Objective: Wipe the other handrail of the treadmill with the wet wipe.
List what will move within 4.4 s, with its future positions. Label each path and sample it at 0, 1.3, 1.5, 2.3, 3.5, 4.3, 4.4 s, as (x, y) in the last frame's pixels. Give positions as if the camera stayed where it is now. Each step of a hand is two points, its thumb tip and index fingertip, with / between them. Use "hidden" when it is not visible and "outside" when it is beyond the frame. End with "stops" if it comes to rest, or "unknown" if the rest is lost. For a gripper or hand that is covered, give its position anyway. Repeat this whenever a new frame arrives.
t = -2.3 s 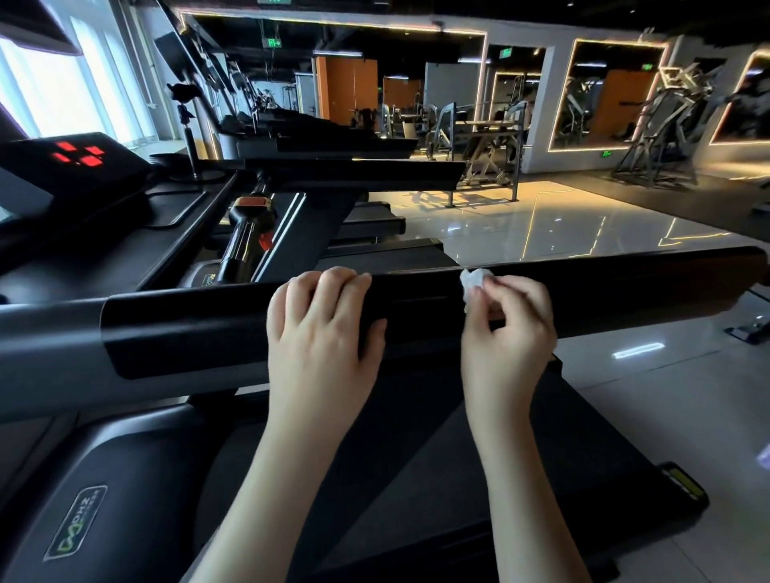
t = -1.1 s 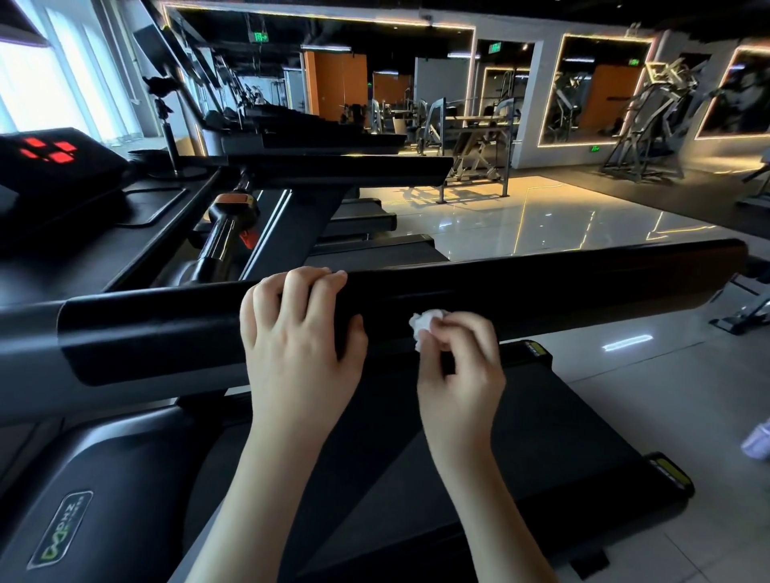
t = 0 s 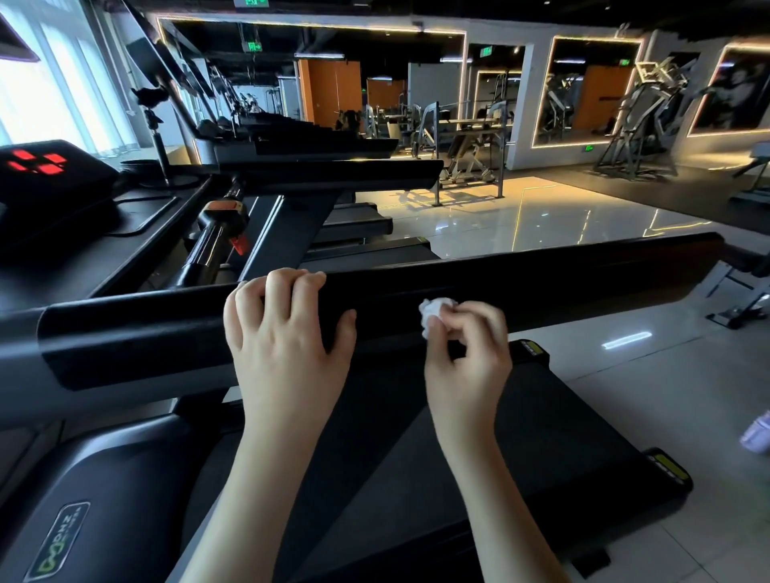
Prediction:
crumpled white wet wipe: (434, 313) (455, 319) (473, 320) (473, 290) (550, 260) (548, 296) (515, 310)
left hand: (342, 305)/(311, 280) (368, 310)/(360, 275) (370, 308)/(361, 275) (420, 298)/(401, 267) (424, 295)/(400, 266) (440, 296)/(397, 272) (441, 296)/(398, 273)
right hand: (441, 318)/(438, 320) (463, 326)/(459, 327) (475, 329)/(472, 327) (483, 294)/(477, 294) (564, 265)/(556, 259) (551, 301)/(550, 310) (525, 311)/(521, 320)

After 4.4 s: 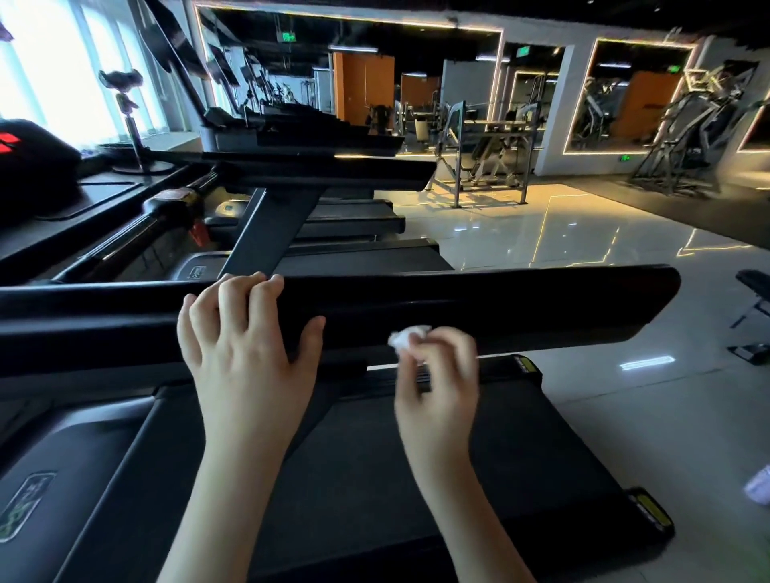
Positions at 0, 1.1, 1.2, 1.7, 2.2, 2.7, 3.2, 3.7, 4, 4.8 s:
crumpled white wet wipe: (408, 338) (455, 304) (487, 299) (473, 328) (486, 309) (534, 293) (492, 329) (535, 291) (538, 282) (571, 318)
left hand: (309, 317)/(266, 287) (387, 309)/(371, 285) (386, 309)/(372, 284) (382, 309)/(370, 287) (382, 309)/(369, 286) (409, 305)/(400, 273) (438, 310)/(426, 275) (438, 312)/(426, 277) (437, 314)/(424, 277) (474, 315)/(464, 282)
right hand: (419, 341)/(411, 350) (461, 309)/(456, 306) (496, 306)/(492, 302) (481, 334)/(480, 326) (493, 314)/(488, 306) (545, 297)/(536, 291) (501, 335)/(498, 330) (543, 296)/(538, 289) (552, 283)/(544, 274) (571, 325)/(571, 323)

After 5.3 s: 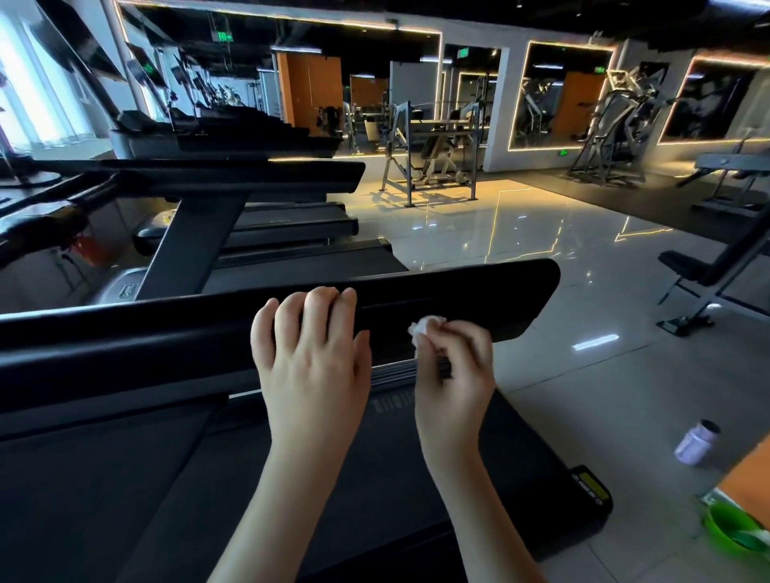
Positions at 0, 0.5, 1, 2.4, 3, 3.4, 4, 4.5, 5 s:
crumpled white wet wipe: (423, 328) (460, 295) (465, 322) (499, 311) (496, 323) (519, 270) (533, 302) (529, 309) (518, 259)
left hand: (350, 328)/(333, 293) (365, 320)/(333, 298) (365, 319)/(333, 299) (416, 314)/(399, 281) (414, 317)/(397, 284) (415, 320)/(398, 286) (437, 310)/(418, 276) (438, 315)/(416, 280) (445, 314)/(416, 284)
right hand: (427, 333)/(425, 325) (468, 299)/(467, 293) (469, 327)/(467, 324) (504, 316)/(497, 316) (503, 324)/(496, 321) (536, 267)/(527, 264) (539, 306)/(530, 310) (533, 309)/(527, 302) (524, 249)/(515, 255)

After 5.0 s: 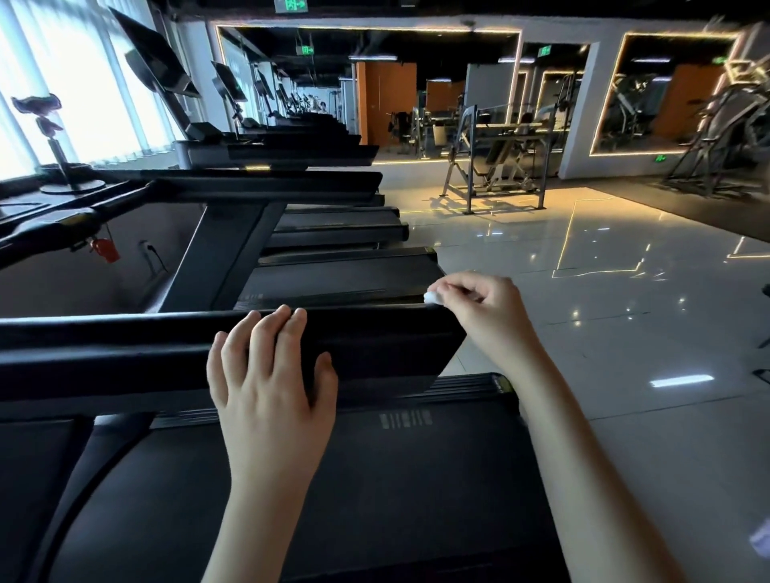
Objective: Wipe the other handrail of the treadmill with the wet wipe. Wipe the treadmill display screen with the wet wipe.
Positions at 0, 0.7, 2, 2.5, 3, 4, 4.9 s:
crumpled white wet wipe: (433, 297) (434, 299) (440, 306) (438, 292) (411, 298) (242, 159) (63, 156)
left hand: (313, 355)/(289, 318) (392, 312)/(379, 306) (397, 307)/(383, 303) (390, 311)/(360, 315) (389, 306)/(364, 319) (223, 201)/(203, 198) (36, 195)/(14, 191)
right hand: (442, 285)/(428, 292) (434, 292)/(432, 300) (445, 296)/(425, 308) (437, 276)/(422, 303) (405, 304)/(404, 293) (234, 152)/(235, 152) (58, 149)/(58, 154)

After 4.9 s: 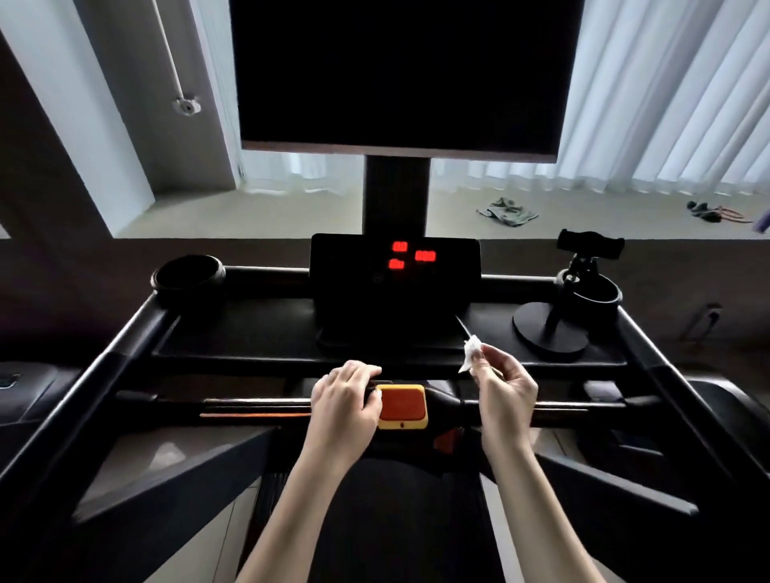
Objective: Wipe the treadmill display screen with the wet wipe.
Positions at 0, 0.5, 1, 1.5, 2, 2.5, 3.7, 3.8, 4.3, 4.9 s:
crumpled white wet wipe: (470, 353) (480, 287) (472, 268) (462, 264) (453, 245) (457, 243) (443, 276) (429, 276) (428, 277) (427, 258)
left hand: (377, 386)/(378, 364) (407, 341)/(405, 329) (402, 342)/(400, 337) (396, 347)/(399, 339) (392, 349)/(397, 341) (392, 349)/(398, 341) (388, 348)/(393, 341) (381, 347)/(384, 340) (364, 348)/(359, 340) (361, 367)/(349, 343)
right hand: (473, 344)/(472, 345) (482, 285)/(480, 281) (478, 274)/(477, 268) (470, 271)/(470, 255) (460, 249)/(455, 245) (467, 249)/(459, 244) (449, 283)/(446, 277) (437, 284)/(432, 277) (436, 285)/(431, 277) (438, 265)/(430, 261)

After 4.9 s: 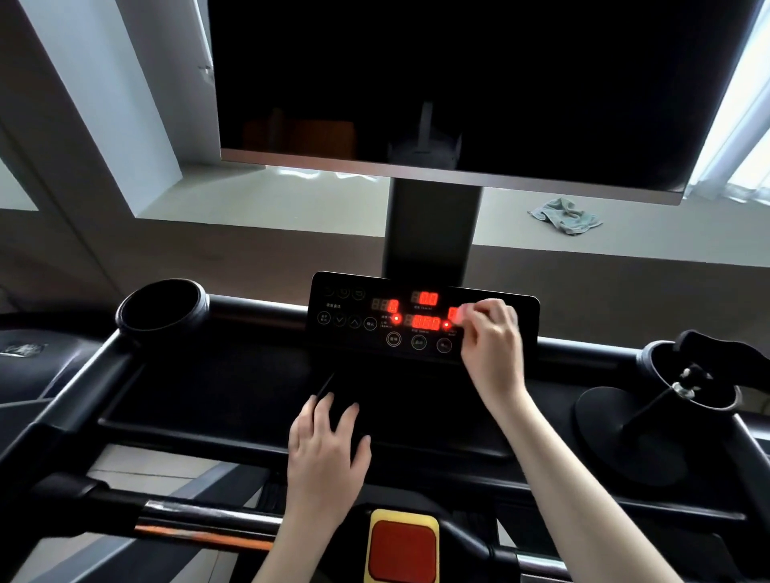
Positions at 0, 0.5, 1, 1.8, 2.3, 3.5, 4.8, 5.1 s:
crumpled white wet wipe: (462, 315) (432, 293) (451, 307) (417, 341) (401, 316) (386, 311) (373, 340) (391, 300)
left hand: (359, 452)/(348, 416) (360, 455)/(349, 418) (356, 440)/(338, 410) (354, 439)/(339, 415) (351, 437)/(340, 413) (345, 435)/(341, 410) (332, 436)/(316, 402) (327, 434)/(317, 402)
right hand: (476, 326)/(466, 320) (442, 303)/(431, 301) (458, 317)/(448, 314) (426, 347)/(417, 348) (410, 323)/(403, 321) (395, 316)/(387, 318) (382, 346)/(375, 353) (400, 310)/(390, 310)

